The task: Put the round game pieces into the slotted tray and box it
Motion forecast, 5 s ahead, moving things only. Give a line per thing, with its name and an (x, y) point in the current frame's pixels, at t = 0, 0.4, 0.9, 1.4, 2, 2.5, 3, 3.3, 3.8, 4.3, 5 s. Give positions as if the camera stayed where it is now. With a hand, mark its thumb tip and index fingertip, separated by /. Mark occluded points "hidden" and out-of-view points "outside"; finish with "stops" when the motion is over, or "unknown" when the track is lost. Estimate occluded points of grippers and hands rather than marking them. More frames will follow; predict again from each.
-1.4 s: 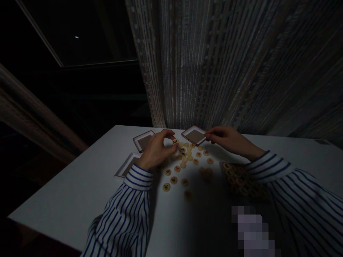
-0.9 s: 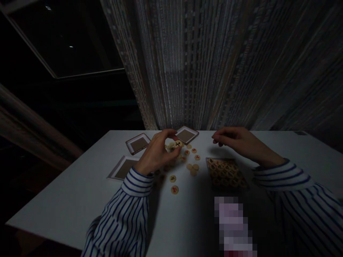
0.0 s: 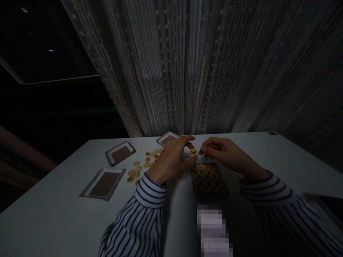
round wooden game piece with black character: (193, 153) (197, 155) (202, 149) (202, 149) (200, 150) (199, 151) (199, 152) (200, 155) (201, 162) stops
left hand: (195, 158)/(197, 140) (198, 160)/(201, 143) (201, 152)/(198, 146) (202, 152)/(201, 148) (198, 149)/(197, 145) (198, 149)/(197, 147) (197, 150)/(197, 149) (197, 152)/(198, 151) (191, 154)/(190, 151) stops
right hand: (201, 150)/(202, 153) (199, 153)/(202, 153) (204, 149)/(204, 147) (205, 148)/(204, 146) (204, 152)/(197, 147) (203, 154)/(197, 146) (200, 157)/(196, 148) (200, 159)/(197, 152) (202, 165)/(200, 163) (204, 166)/(201, 165) (204, 165)/(201, 167)

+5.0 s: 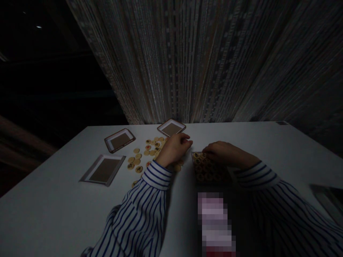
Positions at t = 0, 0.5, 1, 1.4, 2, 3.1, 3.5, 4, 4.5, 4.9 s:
left hand: (192, 141)/(191, 139) (192, 141)/(191, 139) (189, 149)/(188, 146) (190, 150)/(188, 147) (182, 134)/(183, 135) (120, 174)/(127, 174) (120, 176)/(127, 180) (104, 178)/(111, 175) (106, 167)/(113, 165) (113, 140)/(119, 140)
right hand: (207, 154)/(203, 156) (208, 155)/(202, 155) (207, 155)/(202, 156) (207, 155)/(202, 156) (215, 141)/(208, 138) (234, 158)/(225, 151) (234, 158)/(229, 153) (233, 156)/(230, 149) (209, 159)/(208, 156) (180, 156)/(181, 157)

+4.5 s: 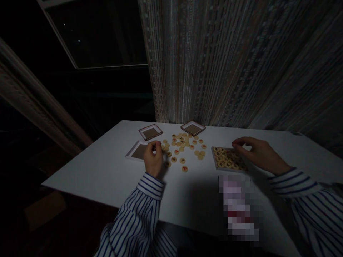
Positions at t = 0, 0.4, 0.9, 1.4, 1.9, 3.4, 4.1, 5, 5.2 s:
round wooden game piece with dark character: (182, 149) (182, 149) (182, 149) (181, 149) (180, 141) (186, 151) stops
left hand: (159, 142)/(160, 143) (159, 127)/(161, 129) (161, 138)/(162, 136) (164, 139)/(165, 137) (168, 140)/(169, 139) (188, 152)/(186, 151) (166, 137)/(168, 135) (159, 137)/(161, 133) (161, 137)/(162, 132)
right hand: (234, 146)/(232, 146) (208, 145)/(207, 147) (187, 146)/(183, 148) (183, 150)/(180, 151) (180, 141)/(179, 142) (195, 135)/(194, 136) (189, 136)/(187, 137) (166, 139)/(166, 140) (167, 134)/(166, 137)

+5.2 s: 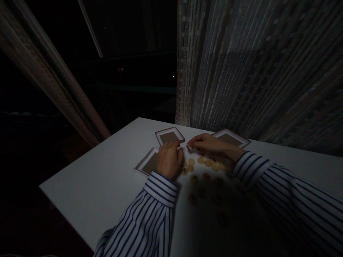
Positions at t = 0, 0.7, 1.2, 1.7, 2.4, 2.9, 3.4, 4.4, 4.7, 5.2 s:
round wooden game piece with red character: hidden hidden hidden (211, 146) (210, 148) (209, 146) (208, 134) (208, 131) (208, 131) (197, 134)
left hand: (181, 149)/(183, 142) (191, 150)/(190, 144) (191, 151)/(189, 150) (187, 152)/(187, 151) (192, 149)/(188, 145) (191, 143)/(190, 141) (191, 137)/(190, 135) (211, 134)/(208, 129) (210, 135)/(209, 130) (199, 134)/(197, 134)
right hand: (189, 146)/(187, 149) (190, 146)/(188, 149) (210, 141)/(207, 143) (214, 146)/(210, 146) (214, 149)/(209, 148) (211, 146)/(209, 146) (208, 133)/(209, 136) (209, 130)/(207, 131) (209, 131)/(206, 131) (210, 131)/(209, 132)

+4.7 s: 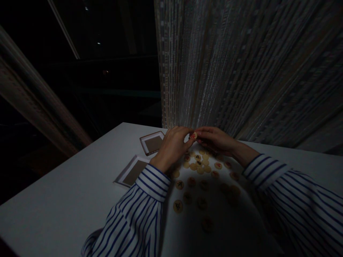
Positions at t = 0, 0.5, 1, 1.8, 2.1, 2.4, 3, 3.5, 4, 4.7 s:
round wooden game piece with red character: (195, 135) (184, 138) (179, 148) hidden hidden hidden hidden hidden hidden hidden
round wooden game piece with black character: hidden (193, 154) (193, 154) (194, 153) (194, 151) (193, 144) (194, 142) (193, 141) (192, 137) (207, 138)
left hand: (197, 138)/(195, 133) (186, 138)/(184, 137) (181, 148)/(178, 151) (183, 152)/(179, 153) (182, 149)/(179, 148) (184, 145)/(184, 141) (194, 146)/(192, 138) (194, 145)/(192, 140) (193, 140)/(192, 135) (207, 144)/(205, 136)
right hand: (195, 134)/(193, 135) (197, 134)/(196, 135) (199, 147)/(196, 147) (194, 155)/(192, 152) (194, 153)/(192, 152) (195, 144)/(194, 146) (195, 139)/(193, 143) (196, 139)/(195, 142) (205, 138)/(204, 143) (278, 162)/(267, 166)

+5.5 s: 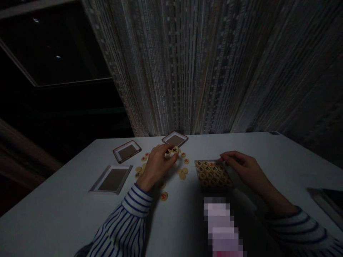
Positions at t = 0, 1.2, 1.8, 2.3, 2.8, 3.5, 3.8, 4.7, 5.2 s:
round wooden game piece with black character: (175, 150) (216, 174) (215, 174) (213, 173) (214, 174) (213, 172) (213, 171) (213, 158) (212, 161)
left hand: (176, 154)/(175, 148) (216, 181)/(215, 182) (213, 183)/(214, 173) (211, 179)/(212, 173) (213, 176)/(215, 172) (211, 174)/(212, 171) (211, 174)/(212, 171) (198, 168)/(199, 167) (197, 169)/(198, 168)
right hand: (222, 156)/(220, 158) (221, 176)/(216, 175) (221, 176)/(217, 174) (221, 176)/(217, 173) (220, 177)/(217, 174) (219, 180)/(213, 172) (218, 181)/(211, 172) (214, 161)/(212, 157) (213, 162)/(213, 161)

